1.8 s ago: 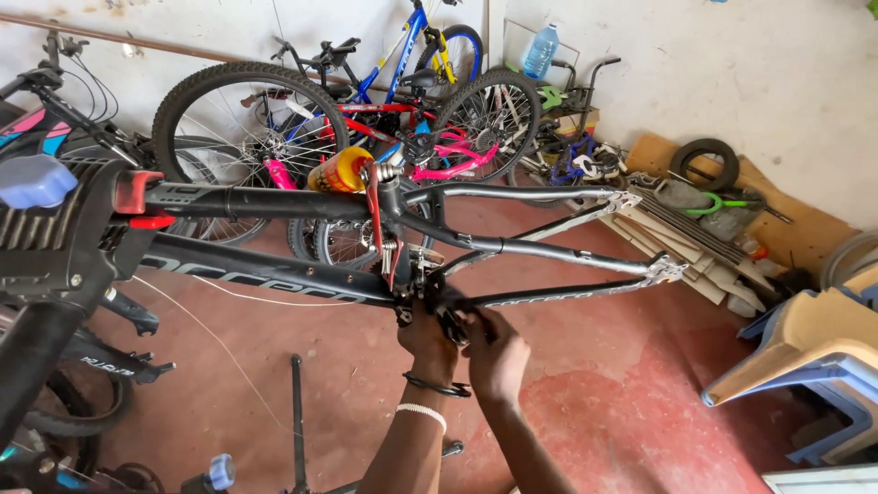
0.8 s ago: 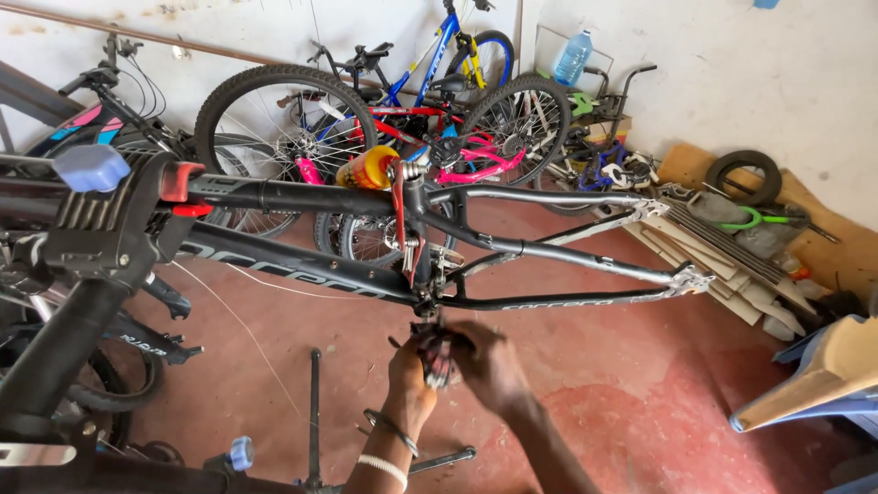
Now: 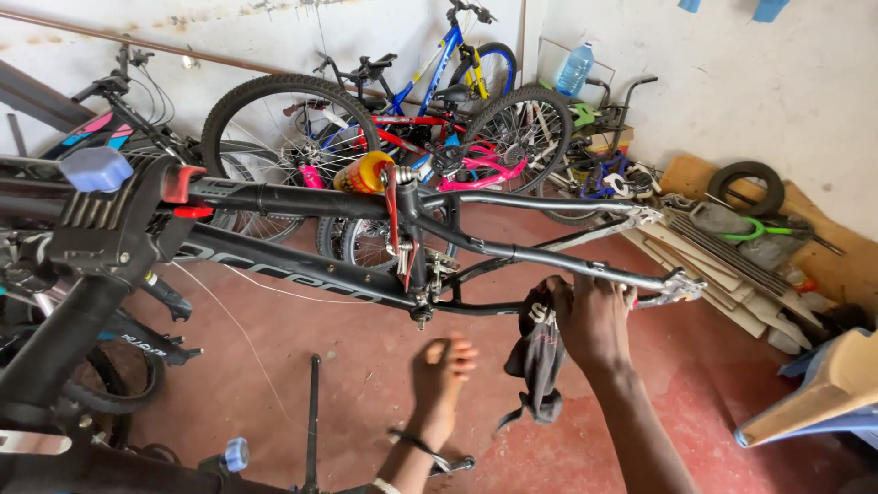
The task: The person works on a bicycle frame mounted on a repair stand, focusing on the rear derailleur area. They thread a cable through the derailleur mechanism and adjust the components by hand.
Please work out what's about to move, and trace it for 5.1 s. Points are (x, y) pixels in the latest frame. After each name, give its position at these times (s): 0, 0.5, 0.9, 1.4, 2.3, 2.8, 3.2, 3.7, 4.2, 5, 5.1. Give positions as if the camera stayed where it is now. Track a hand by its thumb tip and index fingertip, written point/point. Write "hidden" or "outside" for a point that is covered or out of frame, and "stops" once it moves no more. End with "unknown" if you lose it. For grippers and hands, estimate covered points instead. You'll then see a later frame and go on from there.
black cloth rag with white lettering: (540, 351) (545, 315) (531, 343) stops
thin silver gear cable: (244, 336) (244, 336) (246, 318) (345, 350) (338, 329) (399, 338) (385, 364) (274, 376) (279, 382) (288, 387) (276, 395)
left hand: (452, 340)/(463, 344) (184, 270)/(174, 279) (246, 302)/(256, 292) (357, 348)/(375, 345) (412, 352)/(424, 350) (315, 351)/(314, 346) (313, 334)/(327, 331) (350, 326)/(366, 317) (399, 336)/(400, 333) (385, 310)/(381, 311) (386, 311)/(380, 312)
right hand: (554, 286)/(564, 273) (470, 319)/(468, 325) (378, 360)/(375, 372) (443, 311)/(442, 301) (428, 365)/(452, 334) (460, 379)/(456, 387) (429, 381)/(427, 381) (402, 359)/(396, 348) (405, 347)/(405, 343) (432, 322)/(426, 324) (434, 322)/(429, 324)

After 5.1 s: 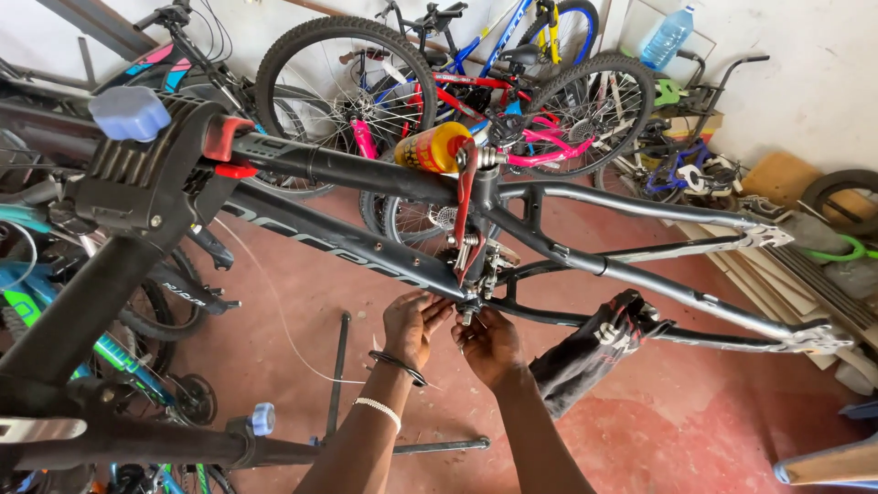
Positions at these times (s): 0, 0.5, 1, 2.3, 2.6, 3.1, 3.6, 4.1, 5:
thin silver gear cable: (309, 365) (340, 313) (343, 288) (380, 408) (415, 409) (357, 311) (439, 416) (401, 286) (373, 288)
left hand: (431, 291)/(424, 292) (284, 280)/(228, 288) (339, 292)/(349, 282) (348, 293)/(348, 305) (385, 304)/(391, 280) (317, 289)/(314, 282) (395, 310)/(398, 309) (333, 278)/(331, 273) (447, 303)/(444, 302)
right hand: (481, 310)/(475, 311) (431, 322)/(425, 322) (368, 321)/(366, 311) (402, 291)/(417, 321) (386, 306)/(397, 327) (408, 321)/(409, 336) (401, 315)/(401, 329) (450, 321)/(454, 335) (480, 318)/(478, 314)

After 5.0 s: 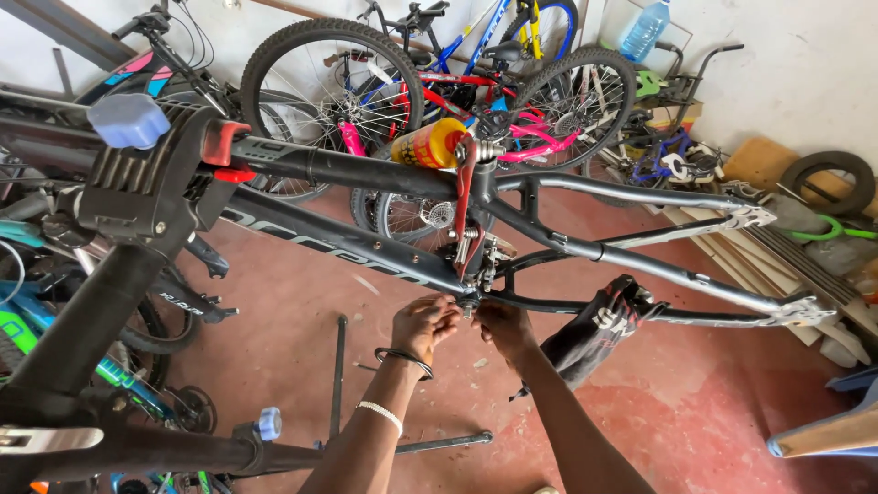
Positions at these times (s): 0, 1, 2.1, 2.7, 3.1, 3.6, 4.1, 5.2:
thin silver gear cable: (370, 287) (373, 318) (360, 315) (363, 337) (355, 343) (372, 330) (369, 358) (396, 351)
left hand: (445, 297)/(442, 297) (436, 287)/(431, 289) (427, 285)/(425, 287) (434, 288)/(436, 291) (440, 288)/(440, 289) (452, 292)/(447, 292) (460, 299)/(456, 297) (453, 306)/(452, 303)
right hand: (477, 311)/(475, 307) (485, 299)/(483, 303) (485, 296)/(483, 302) (485, 297)/(482, 302) (484, 297)/(483, 302) (488, 297)/(484, 298) (485, 299)/(482, 302) (478, 316)/(479, 308)

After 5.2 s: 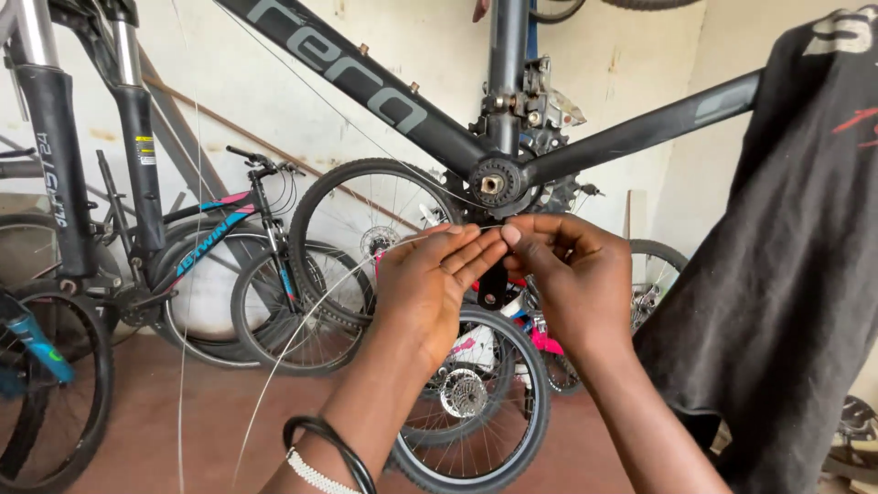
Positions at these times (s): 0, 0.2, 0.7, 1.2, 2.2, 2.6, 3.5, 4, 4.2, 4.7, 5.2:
thin silver gear cable: (322, 302) (329, 305) (326, 314) (341, 323) (287, 323) (309, 345) (325, 354) (334, 340) (331, 341) (325, 338) (290, 264)
left hand: (460, 229)/(459, 229) (461, 234)/(452, 233) (461, 232)/(444, 230) (470, 231)/(453, 230) (454, 223)/(443, 223) (463, 218)/(457, 215) (472, 226)/(463, 220) (469, 221)/(460, 216) (467, 217)/(459, 214) (470, 223)/(458, 221) (461, 201)/(452, 201)
right hand: (508, 231)/(509, 221) (505, 241)/(506, 229) (500, 244)/(506, 241) (509, 253)/(513, 241) (520, 260)/(519, 243) (521, 261)/(519, 244) (524, 257)/(523, 244) (522, 255)/(522, 242) (520, 253)/(521, 242) (513, 250)/(514, 242) (489, 243)/(485, 238)

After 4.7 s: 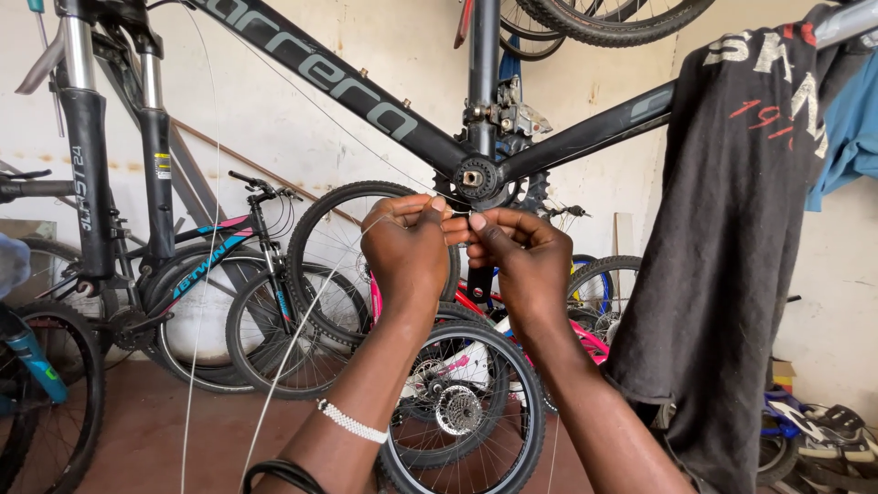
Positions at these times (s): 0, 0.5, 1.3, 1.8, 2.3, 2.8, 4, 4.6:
thin silver gear cable: (322, 295) (295, 235) (270, 243) (275, 239) (266, 266) (298, 255) (446, 184) (470, 177)
left hand: (440, 199)/(431, 201) (433, 184)/(427, 186) (401, 191)/(398, 193) (398, 191)/(397, 191) (413, 203)/(410, 202) (413, 210)/(416, 208) (446, 152)/(452, 152) (461, 157)/(461, 157)
right hand: (475, 219)/(477, 217) (456, 215)/(455, 215) (421, 211)/(423, 211) (416, 216)/(419, 213) (423, 218)/(431, 214) (463, 200)/(458, 200) (458, 189)/(460, 183) (473, 183)/(473, 177)

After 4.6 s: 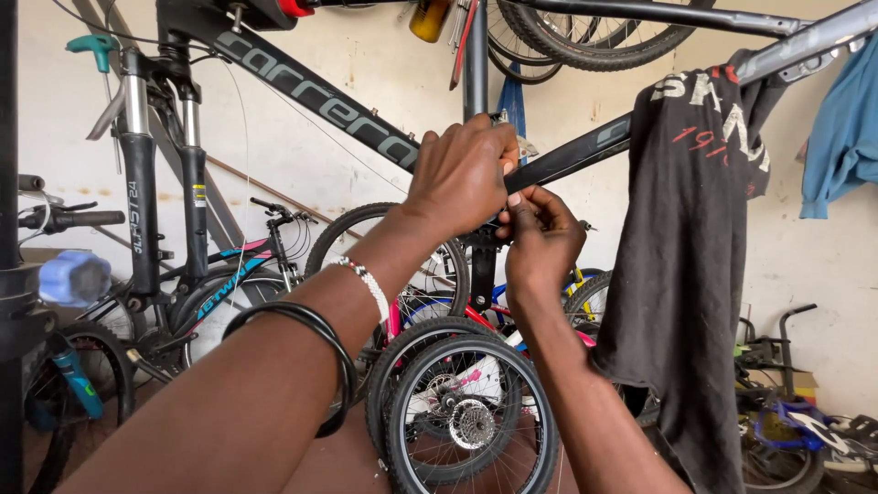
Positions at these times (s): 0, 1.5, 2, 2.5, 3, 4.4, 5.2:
thin silver gear cable: (513, 189) outside outside outside outside (643, 47) (530, 82)
left hand: (506, 169)/(506, 169) outside (544, 44)/(570, 33) outside outside (495, 79)/(460, 180) (493, 139)/(491, 152)
right hand: (515, 196)/(514, 190) outside outside outside outside (587, 44)/(563, 70) (550, 69)/(535, 82)

